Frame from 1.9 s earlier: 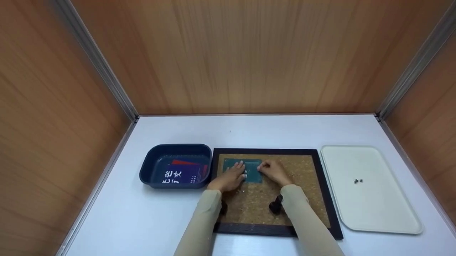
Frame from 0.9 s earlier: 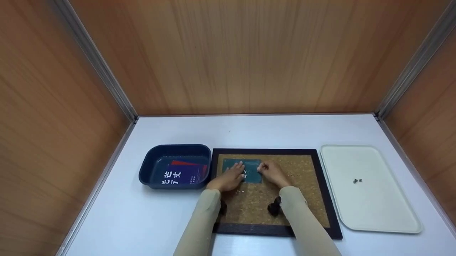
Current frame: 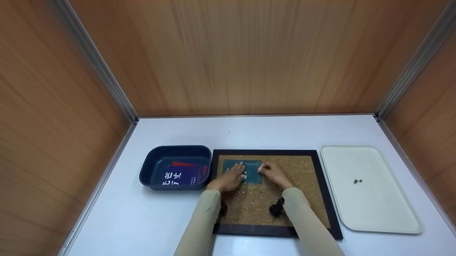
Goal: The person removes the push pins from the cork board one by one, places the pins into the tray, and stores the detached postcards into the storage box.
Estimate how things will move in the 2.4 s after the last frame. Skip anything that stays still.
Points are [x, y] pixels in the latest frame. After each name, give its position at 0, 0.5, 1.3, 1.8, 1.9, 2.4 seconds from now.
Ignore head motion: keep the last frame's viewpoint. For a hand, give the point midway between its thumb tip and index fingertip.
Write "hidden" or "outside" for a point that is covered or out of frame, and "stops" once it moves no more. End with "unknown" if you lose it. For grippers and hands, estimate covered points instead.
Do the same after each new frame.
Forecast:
metal push pin: [259, 171] [260, 170] [263, 170] [268, 170] [270, 170] hidden
right hand: [256, 170] [257, 170] [260, 170] [266, 170] [268, 169] unknown

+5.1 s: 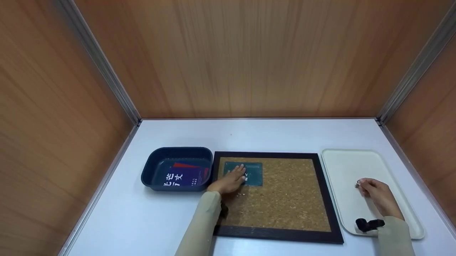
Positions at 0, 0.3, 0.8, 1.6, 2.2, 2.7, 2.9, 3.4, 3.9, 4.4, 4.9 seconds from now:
metal push pin: [358, 182] [363, 183] [368, 184] stops
right hand: [354, 182] [358, 184] [365, 185] [366, 185] [365, 186] [366, 187] [365, 187] [364, 187] [369, 183] [362, 175] [352, 163]

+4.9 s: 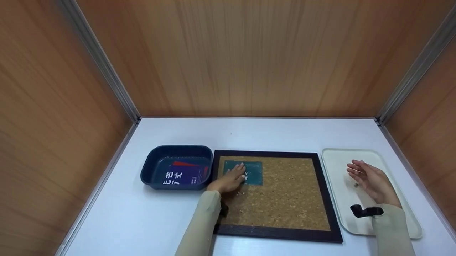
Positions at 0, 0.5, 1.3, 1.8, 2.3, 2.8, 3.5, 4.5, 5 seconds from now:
right hand: [352, 162] [334, 155] [308, 154] [298, 157] [287, 159] [275, 162] [264, 164] [260, 165] [256, 167]

